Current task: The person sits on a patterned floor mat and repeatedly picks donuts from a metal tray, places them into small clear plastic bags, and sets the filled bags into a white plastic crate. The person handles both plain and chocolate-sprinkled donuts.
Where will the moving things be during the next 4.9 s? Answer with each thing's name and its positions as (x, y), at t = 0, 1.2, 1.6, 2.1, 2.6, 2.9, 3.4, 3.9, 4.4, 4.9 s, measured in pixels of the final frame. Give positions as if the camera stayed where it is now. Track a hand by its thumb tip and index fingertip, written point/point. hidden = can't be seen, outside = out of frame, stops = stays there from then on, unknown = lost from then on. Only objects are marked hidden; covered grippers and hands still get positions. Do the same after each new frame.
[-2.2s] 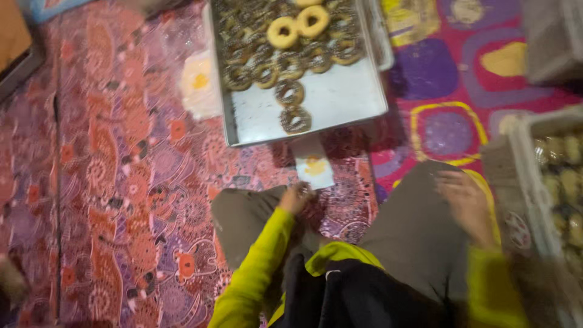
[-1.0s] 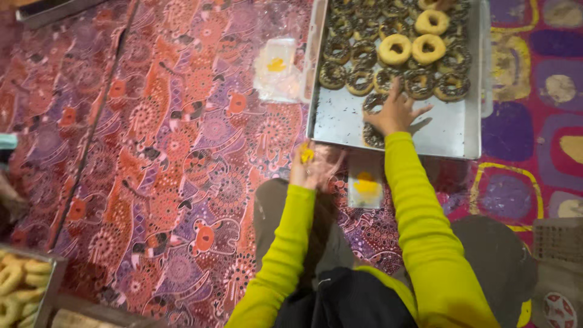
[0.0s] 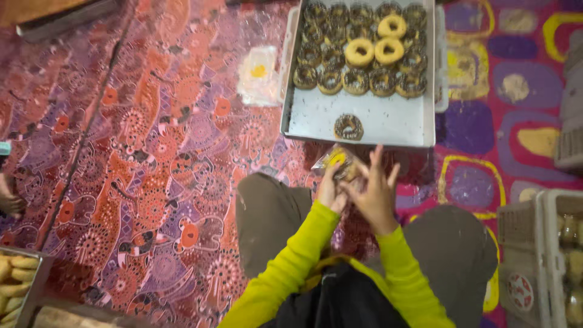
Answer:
chocolate-sprinkled donut: (344, 170) hidden (294, 216) (337, 189) (375, 174) stops
chocolate-sprinkled donut: (348, 128) (348, 128) (348, 128) (348, 128) (348, 128) (348, 128) (352, 132) (339, 177) (330, 183) (335, 222)
clear plastic bag with yellow logo: (338, 165) hidden (294, 216) (337, 189) (375, 174) stops
clear plastic bag with yellow logo: hidden hidden hidden hidden (343, 191) (339, 180) (301, 168) (323, 174) (321, 178) (334, 217)
left hand: (340, 164)/(349, 159) (334, 233)/(350, 223) (282, 214)/(285, 215) (304, 223)/(294, 207) (338, 196)/(334, 159) (333, 170)/(319, 156) (290, 162)/(301, 158) (305, 166)/(320, 160) (327, 169)/(334, 166) (324, 200)/(334, 199)
right hand: (343, 180)/(382, 146) (347, 248)/(341, 236) (317, 206)/(311, 204) (349, 192)/(348, 189) (339, 170)/(340, 167) (336, 172)/(338, 159) (357, 144)/(356, 97) (336, 195)/(369, 151) (333, 190)/(353, 158) (341, 203)/(338, 193)

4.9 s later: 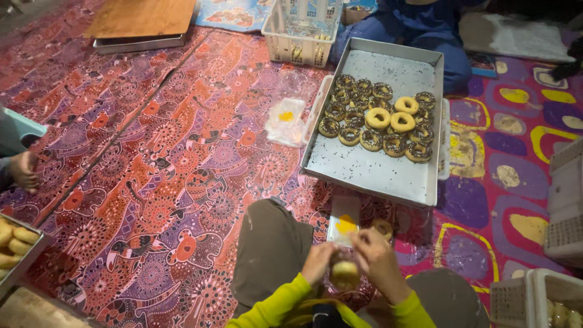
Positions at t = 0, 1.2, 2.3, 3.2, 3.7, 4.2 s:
chocolate-sprinkled donut: (344, 272) (343, 297) (346, 298) (315, 267) (300, 253) (365, 229)
clear plastic bag with yellow logo: (344, 267) (344, 291) (347, 293) (315, 266) (301, 253) (365, 229)
left hand: (334, 249)/(343, 250) (341, 269)/(342, 272) (341, 271)/(344, 269) (343, 292)/(347, 290) (281, 255)/(282, 255) (320, 262)/(317, 245)
right hand: (354, 253)/(352, 243) (366, 271)/(360, 251) (367, 259)/(374, 256) (374, 271)/(365, 252) (314, 252)/(310, 251) (370, 236)/(371, 232)

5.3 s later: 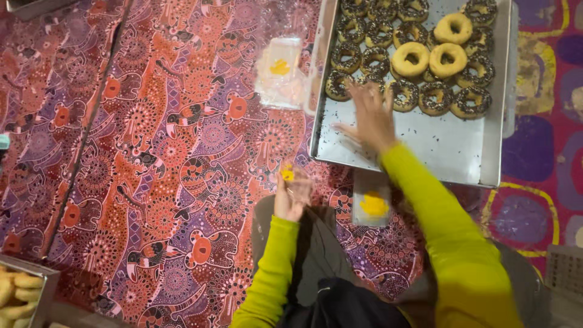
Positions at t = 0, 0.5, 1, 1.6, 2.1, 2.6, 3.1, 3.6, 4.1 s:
chocolate-sprinkled donut: (340, 86) (360, 200) (378, 216) (382, 250) (391, 317) (366, 313) (294, 271) (418, 203) (425, 211)
clear plastic bag with yellow logo: (293, 181) (319, 185) (377, 225) (389, 261) outside (370, 322) (295, 274) (418, 204) (425, 211)
left hand: (282, 174)/(295, 167) (299, 175)/(314, 165) (366, 203)/(372, 198) (381, 247)/(371, 220) (386, 288)/(391, 285) (350, 268)/(360, 263) (281, 279)/(280, 276) (355, 214)/(350, 200) (361, 217)/(358, 181)
right hand: (334, 139)/(348, 100) (359, 211)/(403, 149) (378, 240)/(431, 204) (398, 243)/(391, 237) (424, 266)/(417, 254) (366, 273)/(362, 266) (312, 267)/(311, 266) (421, 203)/(434, 200) (365, 197)/(375, 181)

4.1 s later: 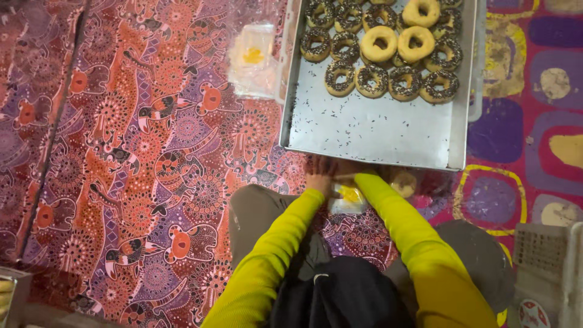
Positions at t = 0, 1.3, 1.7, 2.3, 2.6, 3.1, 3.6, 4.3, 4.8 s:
chocolate-sprinkled donut: (403, 183) (403, 183) (403, 183) (403, 183) (403, 183) (403, 183) (403, 183) (403, 183) (412, 208)
chocolate-sprinkled donut: (341, 79) (346, 188) (335, 182) (366, 281) (330, 256) (276, 218) (261, 231) (388, 192) (418, 205)
clear plastic bag with yellow logo: (403, 183) (403, 183) (403, 183) (403, 183) (403, 183) (403, 183) (403, 183) (403, 183) (412, 208)
clear plastic bag with yellow logo: (347, 193) (327, 186) (333, 202) (373, 326) (330, 290) (276, 243) (263, 245) (406, 201) (451, 219)
left hand: (342, 195)/(339, 158) (324, 164)/(335, 152) (333, 175)/(349, 165) (358, 241)/(364, 238) (364, 285)/(379, 276) (258, 245)/(261, 242) (244, 258)/(246, 254) (378, 180)/(369, 167) (389, 190)/(384, 177)
right hand: (346, 174)/(356, 158) (347, 204)/(399, 154) (353, 208)/(371, 182) (378, 236)/(380, 228) (369, 261)/(364, 242) (297, 231)/(293, 226) (281, 249)/(277, 245) (389, 182)/(388, 179) (417, 211)/(410, 198)

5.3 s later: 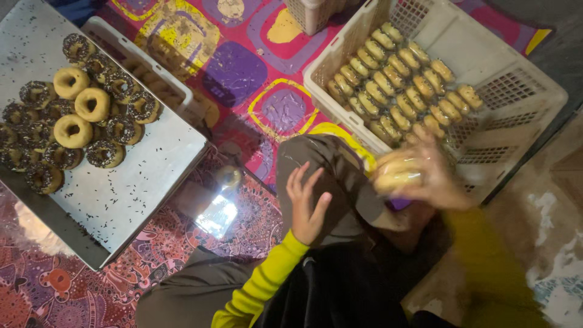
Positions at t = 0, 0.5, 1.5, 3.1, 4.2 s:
chocolate-sprinkled donut: (229, 177) (229, 177) (224, 185) (245, 165) (245, 165)
chocolate-sprinkled donut: (397, 183) (451, 142) hidden hidden hidden
chocolate-sprinkled donut: (398, 171) (459, 136) hidden hidden hidden
chocolate-sprinkled donut: (399, 160) (465, 129) hidden hidden hidden
donut with a plain golden side: (73, 131) (73, 131) (73, 131) (73, 131) (194, 250)
clear plastic bag with yellow logo: (229, 177) (229, 177) (224, 185) (245, 165) (245, 165)
clear plastic bag with yellow logo: (397, 183) (451, 142) hidden hidden hidden
clear plastic bag with yellow logo: (398, 171) (459, 136) hidden hidden hidden
clear plastic bag with yellow logo: (399, 160) (465, 129) hidden hidden hidden
clear plastic bag with yellow logo: (210, 210) (210, 210) (210, 210) (135, 287) (159, 256)
left hand: (326, 196)/(319, 176) (265, 226)/(258, 214) (206, 209)/(194, 217) (138, 280)/(146, 261) (185, 241)/(167, 222)
right hand: (400, 186)/(410, 128) (444, 131)/(456, 93) (230, 189)/(229, 168) (121, 167)/(108, 160) (218, 214)/(207, 212)

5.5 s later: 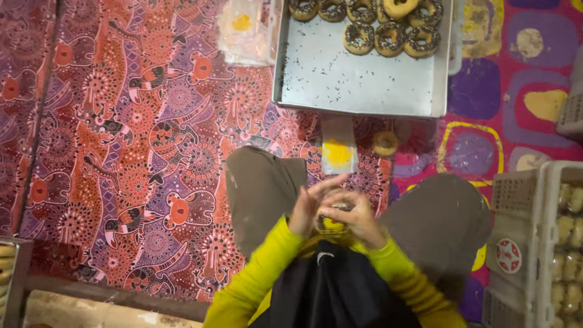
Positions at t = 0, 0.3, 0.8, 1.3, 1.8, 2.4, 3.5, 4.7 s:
donut with a plain golden side: (334, 219) (282, 168) (383, 142) (388, 144) stops
chocolate-sprinkled donut: (359, 38) (359, 38) (359, 38) (359, 38) (359, 38) (339, 130) hidden (377, 156)
clear plastic bag with yellow logo: (334, 219) (282, 171) (383, 142) (388, 144) stops
clear plastic bag with yellow logo: (338, 148) (338, 148) (338, 148) (336, 157) (288, 151) (322, 123) hidden (377, 156)
left hand: (323, 193)/(340, 187) (269, 191)/(269, 189) (324, 162)/(317, 147) (328, 152)/(319, 118) (272, 136)/(285, 129) (311, 118)/(319, 107) (365, 252)/(369, 245) (368, 157)/(363, 148)
right hand: (327, 214)/(328, 212) (299, 182)/(299, 180) (385, 142)/(394, 140) (335, 132)/(344, 120) (351, 77)/(369, 32) (341, 155)/(387, 98) (384, 231)/(377, 217) (379, 149)/(374, 149)

